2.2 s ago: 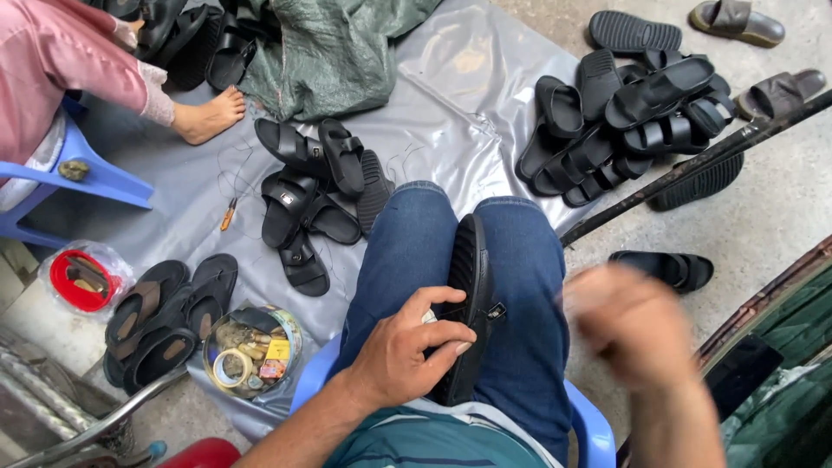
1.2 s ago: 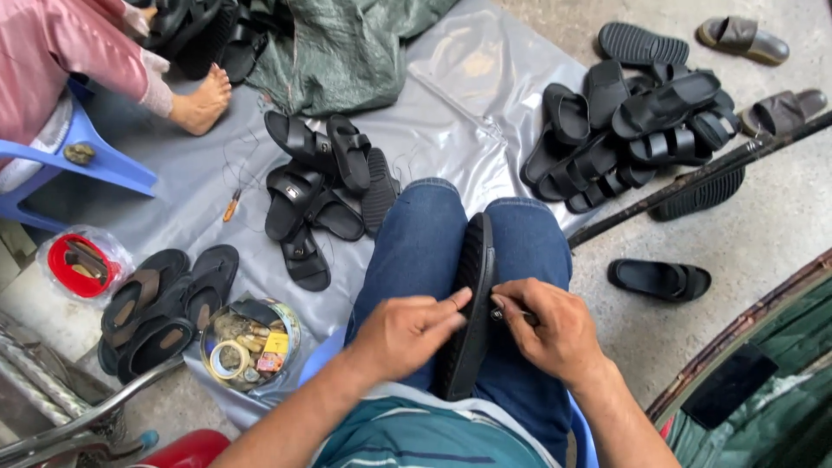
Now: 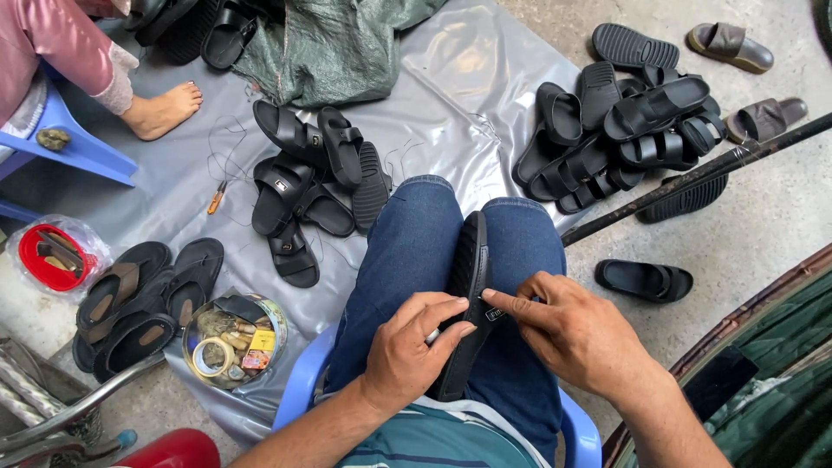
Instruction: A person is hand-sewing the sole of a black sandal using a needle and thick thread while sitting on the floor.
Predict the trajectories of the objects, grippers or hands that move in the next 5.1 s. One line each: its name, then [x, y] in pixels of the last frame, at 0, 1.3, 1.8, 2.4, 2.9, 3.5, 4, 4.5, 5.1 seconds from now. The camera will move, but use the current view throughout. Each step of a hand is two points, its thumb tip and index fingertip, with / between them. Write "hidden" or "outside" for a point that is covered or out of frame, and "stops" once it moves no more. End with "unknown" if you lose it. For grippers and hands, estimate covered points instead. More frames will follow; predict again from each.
sewing awl needle: [504, 302] [493, 311] [495, 309] [541, 313] [580, 316] [557, 312] [515, 333] [512, 317] [508, 297]
left hand: [465, 330]/[463, 305] [468, 339]/[479, 322] [456, 319]/[472, 314] [481, 325]/[489, 282] [472, 316]/[479, 272] [486, 309]/[489, 296] [459, 304]/[468, 299] [447, 321]/[453, 317] [436, 389]/[447, 397]
right hand: [532, 329]/[488, 295] [516, 327]/[501, 307] [511, 332]/[492, 309] [582, 346]/[525, 300] [545, 330]/[546, 261] [526, 316]/[524, 311] [485, 337]/[479, 346] [535, 327]/[529, 319] [495, 295]/[488, 283]

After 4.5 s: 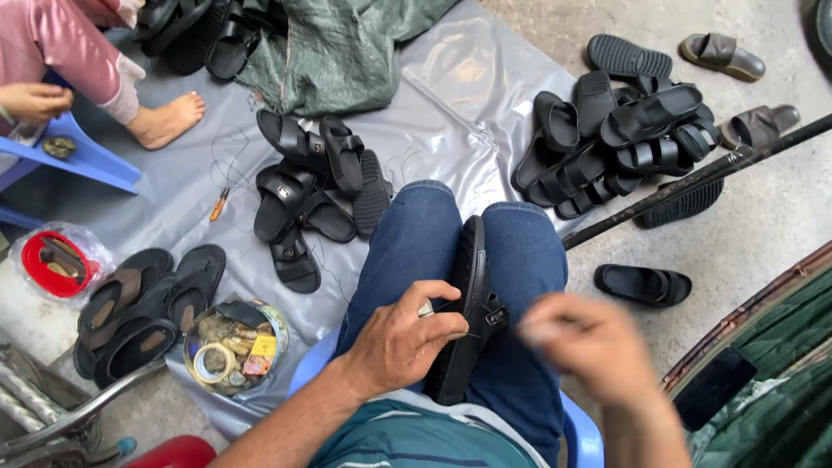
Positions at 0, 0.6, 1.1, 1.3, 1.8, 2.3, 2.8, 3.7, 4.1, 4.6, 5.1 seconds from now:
black slide sandal: [463, 309] [469, 312] [470, 314] [473, 313] [474, 315] [474, 315] [480, 303] [480, 312] [474, 312] stops
sewing awl needle: [515, 327] [511, 307] [527, 314] [526, 295] [507, 304] [502, 304] [501, 294] [513, 300] [519, 300] [526, 301] [533, 302]
left hand: [450, 331]/[457, 327] [442, 398]/[453, 407] [443, 325]/[477, 297] [382, 275]/[399, 263] [479, 330]/[472, 302] [477, 329]/[478, 306] [489, 318]/[493, 307] [474, 307]/[504, 280] [492, 327]/[505, 273] [518, 329]/[502, 285] [474, 295]/[481, 289]
right hand: [538, 337]/[532, 329] [498, 305]/[491, 293] [513, 316]/[508, 309] [529, 324]/[518, 285] [544, 329]/[499, 300] [534, 331]/[505, 299] [529, 310]/[510, 290] [523, 320]/[509, 299] [591, 339]/[544, 297] [568, 326]/[527, 285] [508, 301]/[498, 295]

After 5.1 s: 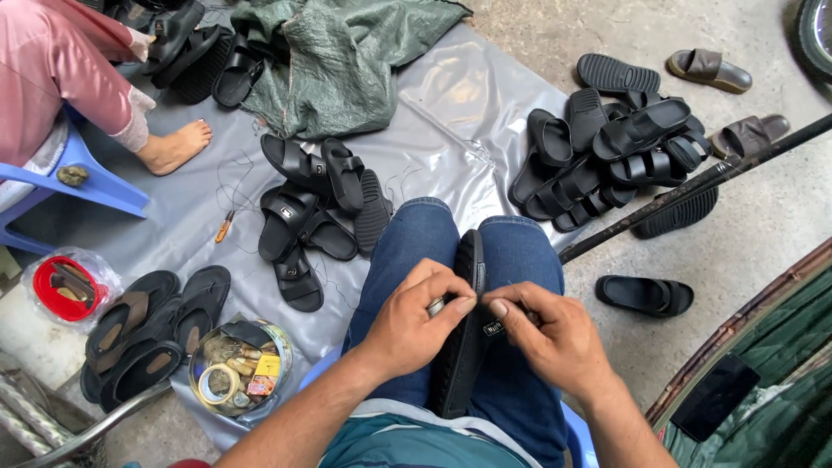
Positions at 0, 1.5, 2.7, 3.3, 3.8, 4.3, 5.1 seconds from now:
black slide sandal: [462, 322] [469, 308] [475, 303] [465, 300] [468, 300] [461, 296] [475, 304]
sewing awl needle: [523, 311] [527, 291] [526, 297] [493, 299] [494, 298] [499, 301] [506, 307]
left hand: [465, 306]/[471, 300] [461, 304]/[471, 281] [335, 264]/[321, 249] [465, 325]/[457, 301] [460, 324]/[464, 301] [462, 328]/[463, 309] [418, 330]/[424, 330]
right hand: [498, 311]/[488, 306] [503, 285]/[502, 284] [550, 330]/[526, 297] [531, 326]/[487, 295] [531, 322]/[488, 294] [518, 325]/[480, 299] [531, 330]/[513, 309]

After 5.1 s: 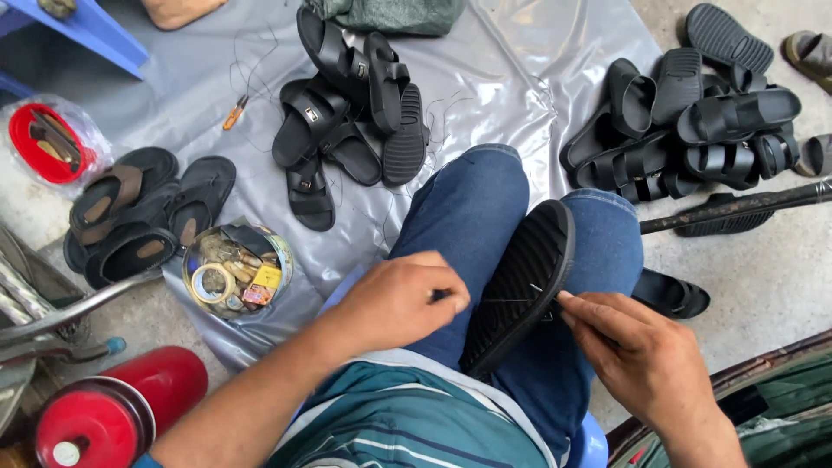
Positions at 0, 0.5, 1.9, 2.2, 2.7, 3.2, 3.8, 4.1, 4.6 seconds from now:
sewing awl needle: [555, 296] hidden hidden [567, 304] [577, 309] [551, 298] [549, 286] stops
thick black thread: [501, 300] hidden [584, 292] hidden hidden hidden hidden hidden hidden
left hand: [456, 302]/[460, 302] [516, 306]/[541, 282] [491, 322]/[516, 294] [482, 315]/[490, 317] [497, 291]/[524, 281] [428, 230]/[431, 211] [518, 306]/[517, 282] [513, 307]/[518, 287] [533, 311]/[540, 296]
right hand: [577, 327]/[563, 301] [563, 328]/[550, 299] [671, 287]/[704, 253] [554, 309]/[555, 295] [555, 294]/[548, 289] [584, 334]/[546, 294] [588, 323]/[544, 285] [587, 318]/[543, 287] [576, 310]/[559, 290]

